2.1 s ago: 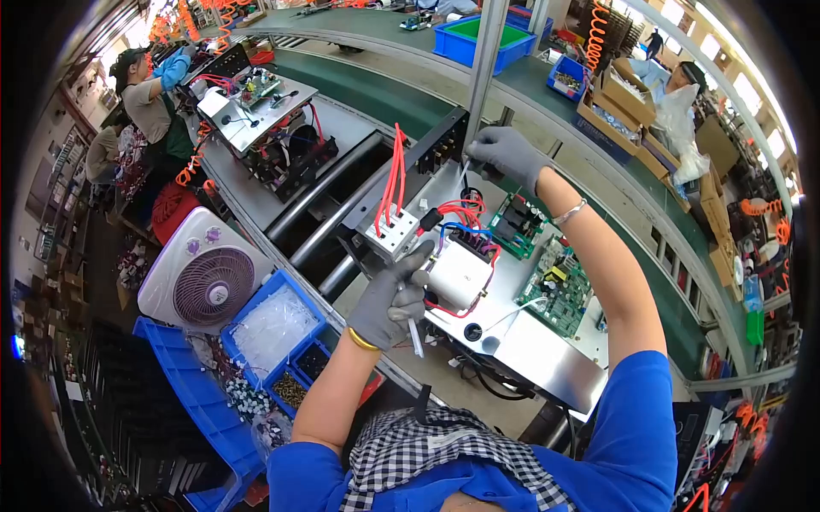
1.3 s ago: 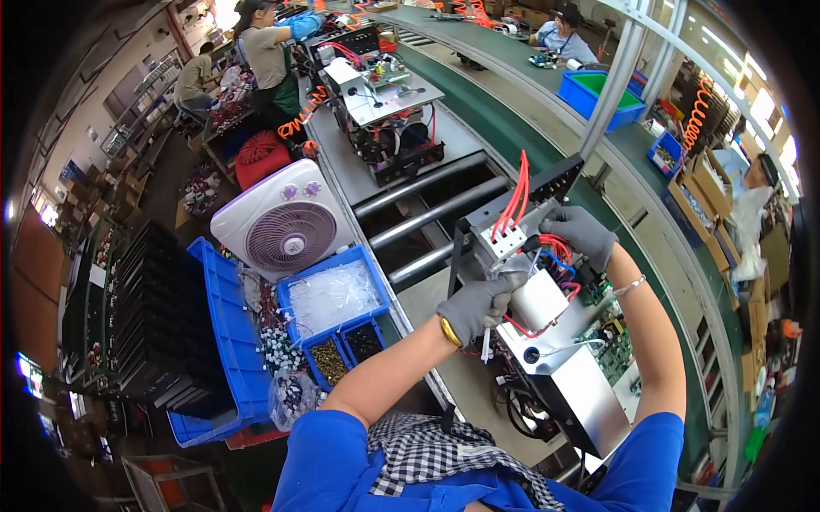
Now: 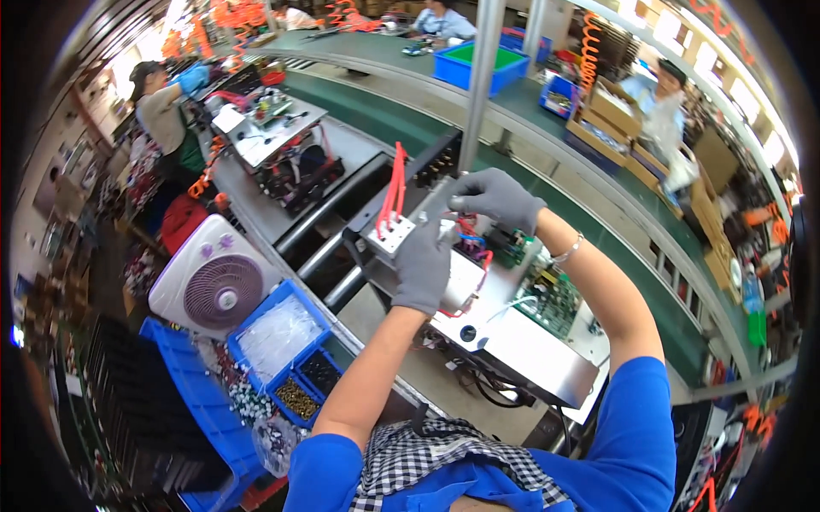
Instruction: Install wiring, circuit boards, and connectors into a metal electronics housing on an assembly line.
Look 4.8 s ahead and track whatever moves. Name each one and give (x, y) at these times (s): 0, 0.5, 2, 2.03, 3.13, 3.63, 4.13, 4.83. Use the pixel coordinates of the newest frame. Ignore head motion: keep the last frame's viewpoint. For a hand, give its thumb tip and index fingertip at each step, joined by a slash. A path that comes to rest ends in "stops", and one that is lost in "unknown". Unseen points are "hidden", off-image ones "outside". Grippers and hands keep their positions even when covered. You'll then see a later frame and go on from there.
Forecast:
bundle of white connector cables: (445, 229) (448, 228) (402, 284) (391, 286) (394, 258) stops
left hand: (452, 232)/(444, 223) (455, 229)/(449, 227) (421, 279)/(419, 270) (419, 277)/(419, 267) (435, 240)/(424, 237) stops
right hand: (454, 204)/(456, 203) (467, 212)/(465, 208) (443, 220)/(444, 212) (443, 220)/(444, 213) (447, 239)/(449, 232) (438, 216)/(437, 221) (447, 199)/(448, 207) (446, 193)/(446, 193)

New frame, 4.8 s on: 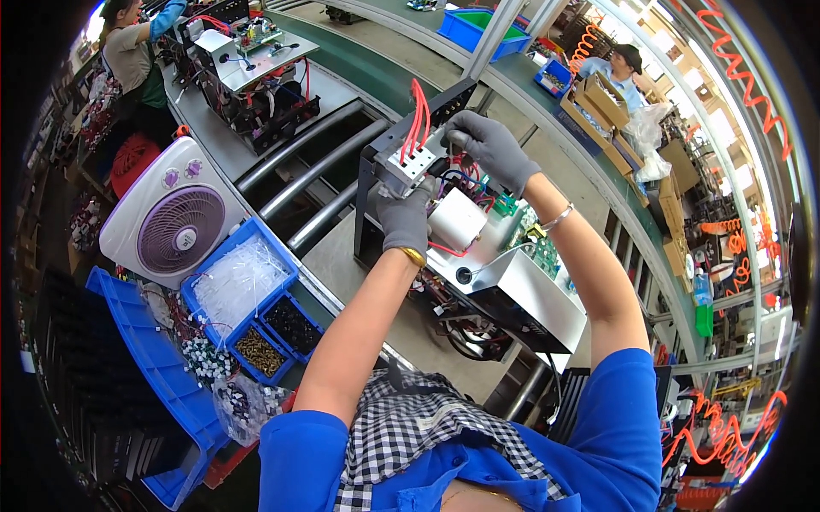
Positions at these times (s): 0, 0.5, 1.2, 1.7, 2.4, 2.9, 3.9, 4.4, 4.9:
bundle of white connector cables: (383, 192) (381, 192) (386, 191) (384, 193) (370, 200) (353, 208) (500, 132) (480, 164) (478, 167)
thin red wires with white plug: hidden hidden hidden hidden (459, 168) (450, 149) (497, 155) (459, 173) hidden
left hand: (433, 174)/(417, 177) (430, 177)/(418, 175) (433, 174)/(417, 174) (431, 176)/(416, 175) (418, 198)/(413, 203) (388, 223)/(403, 227) (506, 154)/(490, 163) (480, 171)/(471, 161) (476, 173)/(468, 162)
right hand: (452, 134)/(449, 136) (443, 148)/(440, 150) (447, 140)/(439, 147) (442, 151)/(439, 162) (456, 149)/(457, 144) (459, 149)/(451, 141) (510, 167)/(511, 161) (552, 248)/(559, 226) (542, 302)/(551, 281)

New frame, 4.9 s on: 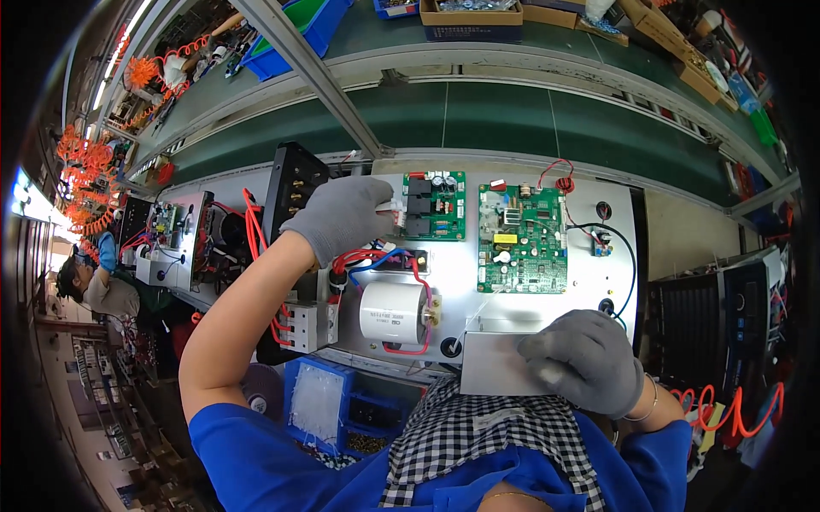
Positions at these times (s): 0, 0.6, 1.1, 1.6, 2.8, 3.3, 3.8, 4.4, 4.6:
bundle of white connector cables: (389, 205) (410, 212) (406, 170) (354, 108) (382, 145) (397, 152) (373, 125) (318, 102) (331, 94)
short black cable with plug: hidden hidden hidden hidden (374, 184) (373, 178) (372, 172) (384, 184) (389, 203)
black cable with white connector: hidden hidden hidden hidden (326, 127) (354, 135) (349, 127) (354, 157) (354, 158)
left hand: (390, 219)/(378, 206) (400, 224)/(394, 214) (402, 187)/(394, 176) (360, 107)/(354, 94) (369, 162)/(365, 154) (371, 165)/(375, 160) (358, 144)/(357, 141) (345, 117)/(355, 124) (345, 117)/(341, 103)
right hand: (532, 371)/(528, 351) (538, 371)/(528, 354) (537, 365)/(526, 347) (381, 199)/(367, 200) (380, 161)/(378, 153) (396, 163)/(397, 157) (376, 171)/(378, 170) (394, 187)/(400, 177) (405, 209)/(401, 197)

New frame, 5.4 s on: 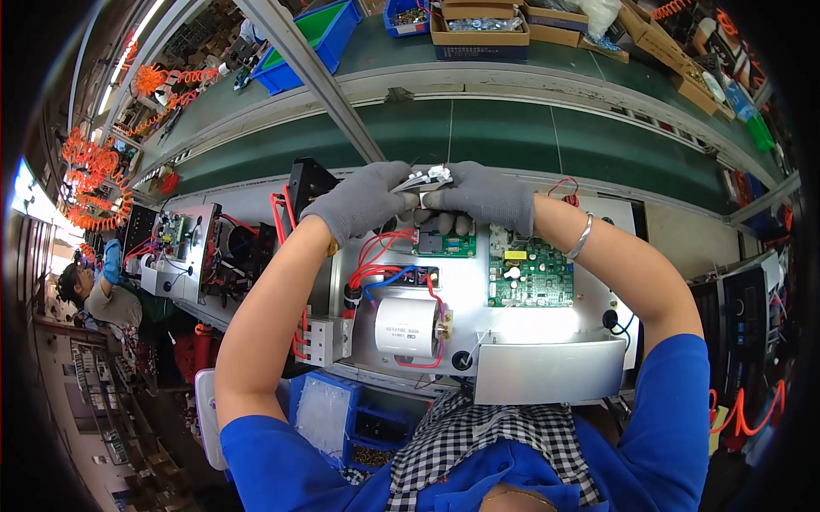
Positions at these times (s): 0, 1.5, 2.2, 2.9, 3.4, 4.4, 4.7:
bundle of white connector cables: (423, 179) (421, 197) (441, 199) (441, 170) (415, 177) (415, 186) (433, 160)
black cable with white connector: hidden (437, 192) (435, 193) (453, 215) (439, 172) (433, 187) (442, 198)
left hand: (414, 199)/(409, 185) (404, 219)/(396, 215) (414, 218)/(408, 218) (427, 184)/(429, 175) (414, 199)/(402, 194) (405, 200)/(396, 195) (437, 187)/(440, 163)
right hand: (430, 200)/(422, 196) (458, 176)/(446, 168) (460, 176)/(448, 170) (449, 214)/(468, 209) (454, 153)/(451, 169) (443, 183)/(435, 182) (441, 181)/(435, 188)

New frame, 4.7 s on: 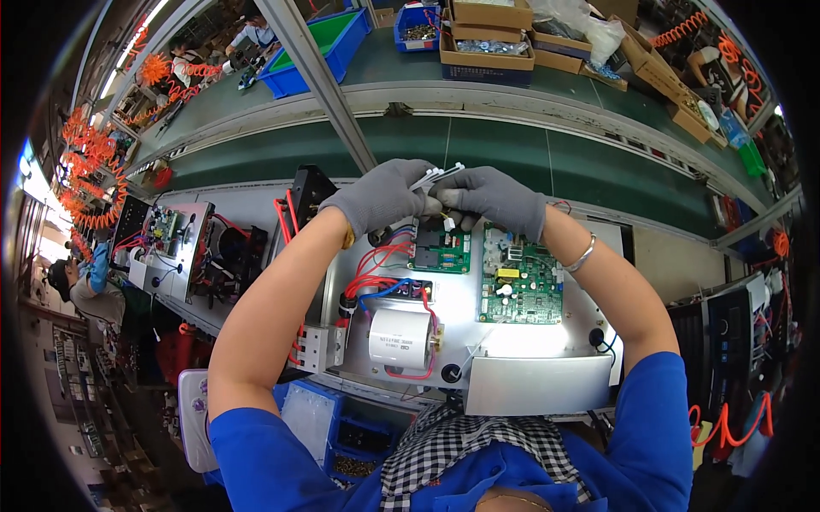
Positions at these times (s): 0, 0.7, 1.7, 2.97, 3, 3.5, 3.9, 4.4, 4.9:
bundle of white connector cables: (434, 177) (433, 180) (423, 197) (426, 173) (429, 174) (428, 172) (443, 177) (453, 180) (386, 92)
black cable with white connector: (441, 214) (438, 193) (434, 197) (429, 187) (429, 188) (444, 179) (447, 184) (451, 193) hidden
left hand: (436, 203)/(440, 180) (434, 213)/(424, 211) (407, 212)/(394, 208) (426, 202)/(415, 194) (427, 203)/(417, 196) (429, 194)/(417, 198) (434, 202)/(419, 197) (441, 204)/(430, 199) (409, 113)/(410, 120)
right hand: (441, 198)/(434, 204) (446, 194)/(441, 190) (450, 185)/(443, 186) (445, 190)/(435, 184) (444, 190)/(435, 185) (446, 186)/(441, 188) (454, 181)/(447, 188) (458, 182)/(448, 185) (444, 185)/(440, 184)

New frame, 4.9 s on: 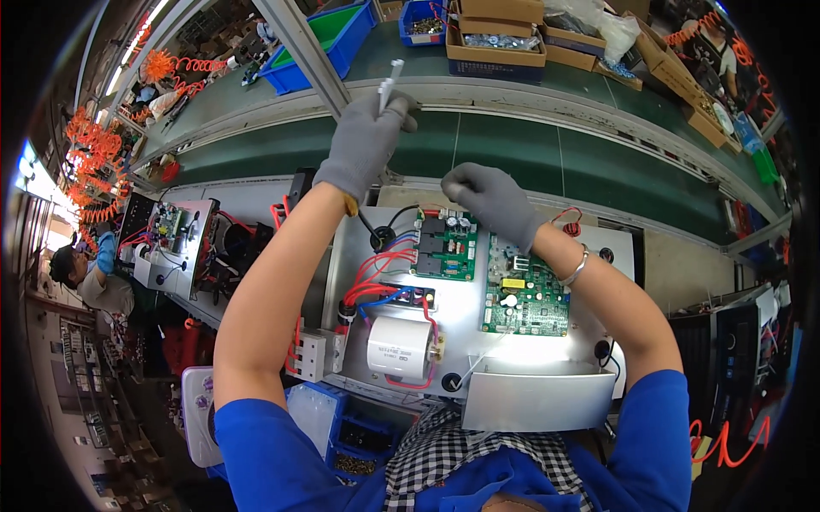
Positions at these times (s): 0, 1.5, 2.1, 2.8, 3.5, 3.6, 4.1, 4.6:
bundle of white connector cables: (387, 88) (416, 162) (392, 181) (390, 180) (423, 194) (420, 194) (419, 193) (424, 188)
long black cable with white connector: (365, 220) (377, 207) (367, 218) (369, 219) (434, 185) (446, 190) (448, 196) (462, 192)
left hand: (411, 111)/(413, 118) (393, 176)/(396, 169) (360, 178)/(360, 178) (365, 180)/(365, 178) (404, 211)/(413, 192) (407, 212)/(411, 201) (409, 213)/(403, 201) (406, 204)/(413, 196)
right hand: (448, 186)/(444, 185) (442, 170)/(443, 180) (402, 207)/(404, 201) (403, 219)/(400, 207) (458, 191)/(450, 186) (478, 202)/(473, 197) (479, 243)/(487, 219) (504, 218)/(507, 209)

